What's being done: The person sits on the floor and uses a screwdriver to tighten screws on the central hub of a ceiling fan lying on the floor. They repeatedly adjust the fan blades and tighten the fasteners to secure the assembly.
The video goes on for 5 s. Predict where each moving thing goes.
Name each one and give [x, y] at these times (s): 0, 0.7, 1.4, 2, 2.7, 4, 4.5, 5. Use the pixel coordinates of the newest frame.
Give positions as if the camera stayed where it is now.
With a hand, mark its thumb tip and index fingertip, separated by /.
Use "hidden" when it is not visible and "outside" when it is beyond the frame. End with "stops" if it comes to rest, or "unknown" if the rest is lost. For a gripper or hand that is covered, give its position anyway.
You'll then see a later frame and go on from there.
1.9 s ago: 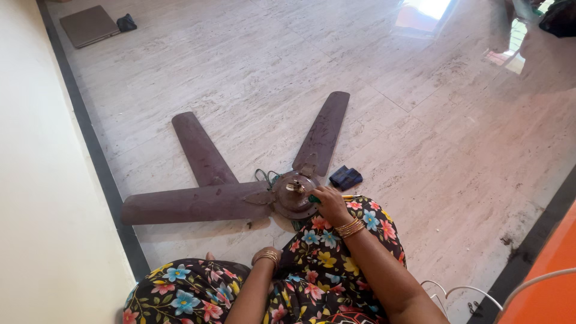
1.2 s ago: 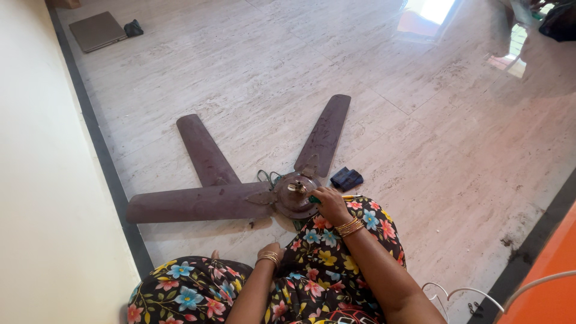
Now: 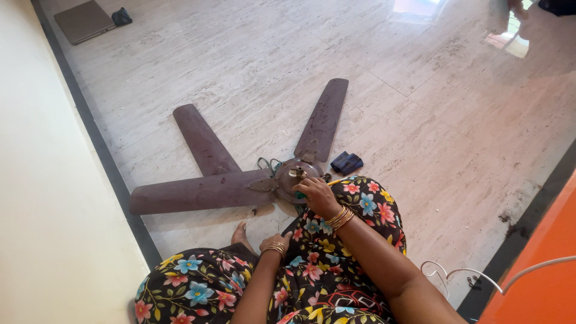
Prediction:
green-handled screwdriver with yellow shaft: [313, 190] [320, 190] [330, 170] [330, 174] [329, 188] [319, 197] [326, 182] [332, 192]
left hand: [290, 232]/[279, 241] [319, 241]/[302, 219] [295, 227]/[290, 235] [298, 238]/[295, 242] [296, 229]/[286, 224] [280, 202]/[281, 205] [283, 205]/[277, 202] [271, 205]/[268, 204]
right hand: [304, 194]/[295, 188] [311, 193]/[303, 187] [318, 170]/[311, 163] [313, 181]/[313, 179] [320, 193]/[310, 192] [315, 200]/[308, 195] [314, 182]/[308, 176] [316, 191]/[313, 186]

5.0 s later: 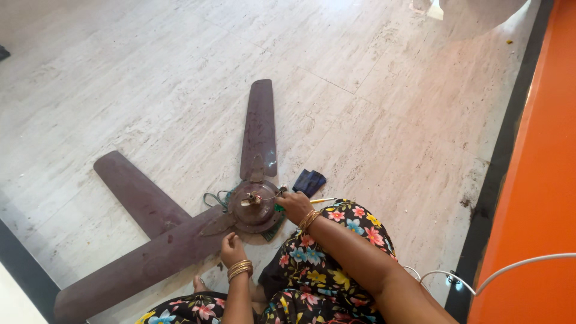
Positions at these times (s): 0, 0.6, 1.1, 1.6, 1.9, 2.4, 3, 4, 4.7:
green-handled screwdriver with yellow shaft: [299, 204] [292, 231] [294, 240] [293, 239] [290, 241] [287, 238] [294, 221] [337, 177] [371, 195]
left hand: [236, 233]/[232, 231] [238, 234]/[214, 216] [238, 244]/[211, 223] [227, 247]/[215, 223] [225, 233]/[219, 221] [228, 235]/[224, 222] [208, 232]/[198, 220] [275, 244]/[236, 229] [267, 246]/[238, 235]
right hand: [282, 208]/[278, 203] [295, 233]/[273, 220] [296, 237]/[276, 222] [293, 236]/[276, 222] [293, 240]/[275, 223] [287, 243]/[271, 223] [288, 221]/[279, 210] [330, 175]/[324, 164] [371, 198]/[359, 188]

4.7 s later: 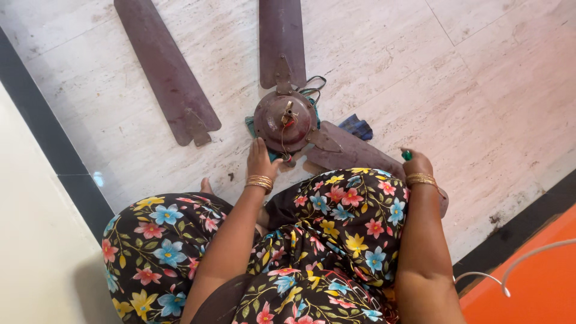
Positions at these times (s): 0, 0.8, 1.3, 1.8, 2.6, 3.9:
green-handled screwdriver with yellow shaft: [409, 159] [438, 225] [433, 239] [404, 152] [349, 145] [321, 159]
brown ceiling fan motor with two attached blades: [285, 121] [297, 118] [294, 118] [271, 122] stops
left hand: [282, 159]/[258, 136] [280, 160]/[274, 129] [289, 164]/[275, 130] [301, 174]/[289, 148] [289, 151]/[289, 149] [259, 151]/[253, 153]
right hand: [407, 163]/[401, 147] [400, 203]/[402, 189] [398, 222]/[402, 210] [399, 145]/[398, 130] [340, 140]/[341, 124] [316, 157]/[303, 142]

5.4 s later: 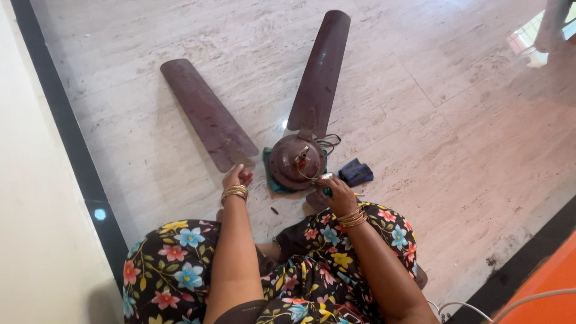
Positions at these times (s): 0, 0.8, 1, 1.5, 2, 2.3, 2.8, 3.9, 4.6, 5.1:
green-handled screwdriver with yellow shaft: [337, 193] [315, 193] [303, 198] [309, 196] [313, 189] [343, 167] [344, 162] [328, 159] [321, 182] [295, 199]
brown ceiling fan motor with two attached blades: [298, 161] [298, 161] [298, 161] [298, 161] [298, 161] [298, 161] [298, 161] [309, 158] stops
separate brown fan blade: [208, 115] [223, 126] [232, 138] [231, 141] [224, 140] [228, 140] stops
left hand: [241, 163]/[244, 169] [264, 176]/[268, 178] [281, 186]/[285, 189] [282, 185]/[285, 190] [257, 182]/[245, 189] [259, 181]/[242, 185] [261, 180]/[250, 186] [263, 180]/[240, 182] [258, 184]/[239, 189] [258, 184]/[239, 188]
right hand: [330, 193]/[322, 180] [303, 187]/[302, 181] [289, 196]/[285, 180] [292, 192]/[288, 187] [305, 186]/[300, 176] [336, 166]/[333, 153] [327, 157]/[322, 144] [317, 162]/[313, 155] [303, 181]/[294, 171] [286, 202]/[282, 179]

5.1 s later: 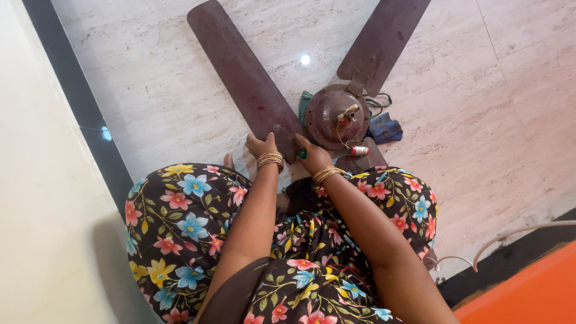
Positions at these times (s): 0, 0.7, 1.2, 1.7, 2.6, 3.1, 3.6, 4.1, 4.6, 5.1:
green-handled screwdriver with yellow shaft: [309, 157] [313, 151] [326, 147] [327, 147] [323, 162] [310, 166] [311, 164] [319, 164] [332, 134] [325, 129]
separate brown fan blade: [247, 75] [247, 81] [222, 89] [222, 114] [220, 123] [219, 127] stops
left hand: [270, 133]/[249, 132] [260, 122]/[260, 120] [272, 126]/[266, 118] [282, 136]/[276, 132] [283, 139]/[280, 143] [283, 139]/[280, 143] [283, 140]/[280, 145] stops
right hand: [299, 158]/[298, 133] [300, 150]/[301, 133] [310, 142]/[316, 127] [312, 144]/[322, 125] [301, 164]/[297, 158] [294, 165]/[293, 163] [293, 167]/[294, 161] [296, 158]/[304, 153] [318, 126]/[321, 121] [313, 122]/[315, 119]

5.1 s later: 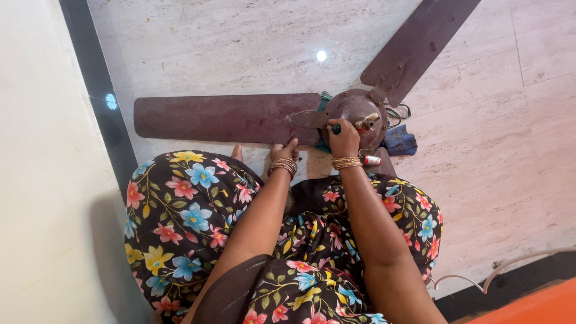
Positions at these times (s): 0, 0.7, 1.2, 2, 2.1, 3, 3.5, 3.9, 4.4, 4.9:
green-handled screwdriver with yellow shaft: [340, 134] [337, 136] [340, 141] [363, 174] [366, 185] [384, 297] [390, 291] [386, 293] [380, 291] [385, 301]
left hand: [297, 138]/[293, 146] [296, 138]/[291, 145] [296, 137]/[292, 145] [323, 142]/[319, 146] [337, 151]/[335, 145] [376, 241]/[378, 227] [376, 258]/[384, 254] [372, 251]/[375, 250] [367, 246]/[371, 245] [370, 247]/[372, 238]
right hand: [328, 126]/[331, 122] [328, 127]/[328, 125] [325, 129]/[326, 124] [363, 166]/[389, 126] [368, 180]/[395, 133] [426, 275]/[396, 194] [386, 301]/[423, 222] [379, 296]/[424, 229] [369, 291]/[413, 228] [425, 293]/[411, 206]

